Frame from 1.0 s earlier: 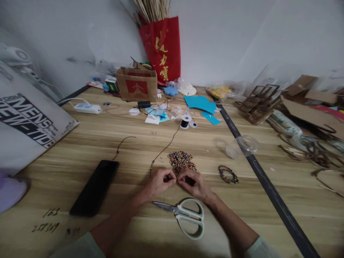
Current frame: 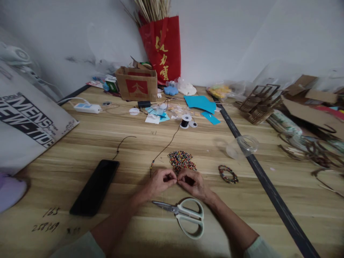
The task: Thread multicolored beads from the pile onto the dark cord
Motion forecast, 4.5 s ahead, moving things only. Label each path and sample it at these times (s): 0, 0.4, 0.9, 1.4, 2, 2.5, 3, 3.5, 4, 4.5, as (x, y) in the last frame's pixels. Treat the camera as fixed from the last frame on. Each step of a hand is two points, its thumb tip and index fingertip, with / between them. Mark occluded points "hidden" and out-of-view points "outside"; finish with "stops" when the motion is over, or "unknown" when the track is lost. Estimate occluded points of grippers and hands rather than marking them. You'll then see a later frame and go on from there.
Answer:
right hand: (178, 182)/(178, 183) (178, 182)/(178, 182) (179, 181)/(179, 182) (178, 182)/(178, 182) (178, 182)/(179, 183) (179, 183)/(177, 184) (180, 183)/(178, 183) (179, 183)/(178, 183) (186, 168)/(180, 161) (189, 166)/(183, 164)

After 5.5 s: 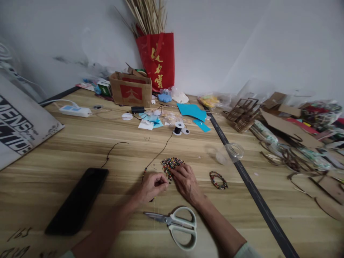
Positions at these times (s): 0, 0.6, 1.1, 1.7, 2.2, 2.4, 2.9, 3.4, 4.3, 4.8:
right hand: (174, 176)/(168, 170) (174, 178)/(170, 176) (174, 178)/(170, 177) (174, 181)/(170, 178) (174, 180)/(170, 177) (174, 180)/(171, 176) (174, 182)/(171, 178) (175, 183)/(171, 178) (174, 182)/(171, 180) (174, 186)/(173, 185)

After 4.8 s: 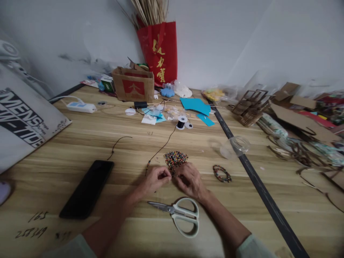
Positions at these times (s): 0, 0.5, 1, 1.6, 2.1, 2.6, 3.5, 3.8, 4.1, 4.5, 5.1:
right hand: (177, 178)/(175, 177) (175, 182)/(173, 185) (174, 180)/(174, 183) (175, 180)/(174, 180) stops

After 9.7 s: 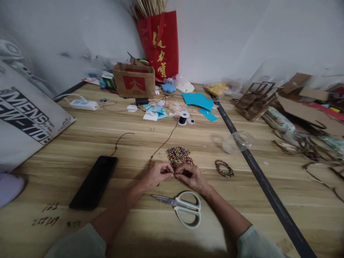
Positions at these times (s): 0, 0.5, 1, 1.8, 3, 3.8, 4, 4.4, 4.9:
left hand: (174, 176)/(173, 175) (175, 177)/(175, 172) (175, 175)/(173, 175) (174, 169)/(170, 170) (174, 169)/(170, 170) (174, 169)/(169, 170) (175, 168)/(170, 169) (175, 172)/(173, 174) (174, 173)/(173, 175)
right hand: (175, 176)/(176, 176) (177, 175)/(176, 176) (177, 175)/(175, 177) (175, 171)/(173, 172) (177, 171)/(174, 170) (182, 174)/(181, 176) (182, 172)/(181, 174) (180, 173)/(179, 175) (178, 175)/(178, 176)

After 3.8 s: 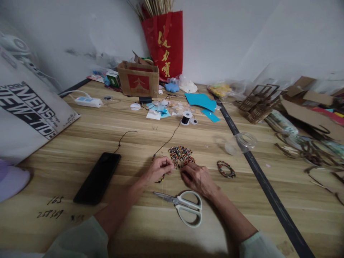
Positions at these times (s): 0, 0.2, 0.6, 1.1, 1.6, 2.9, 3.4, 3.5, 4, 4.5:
left hand: (177, 168)/(172, 168) (178, 167)/(172, 168) (177, 171)/(175, 173) (176, 172)/(175, 174) stops

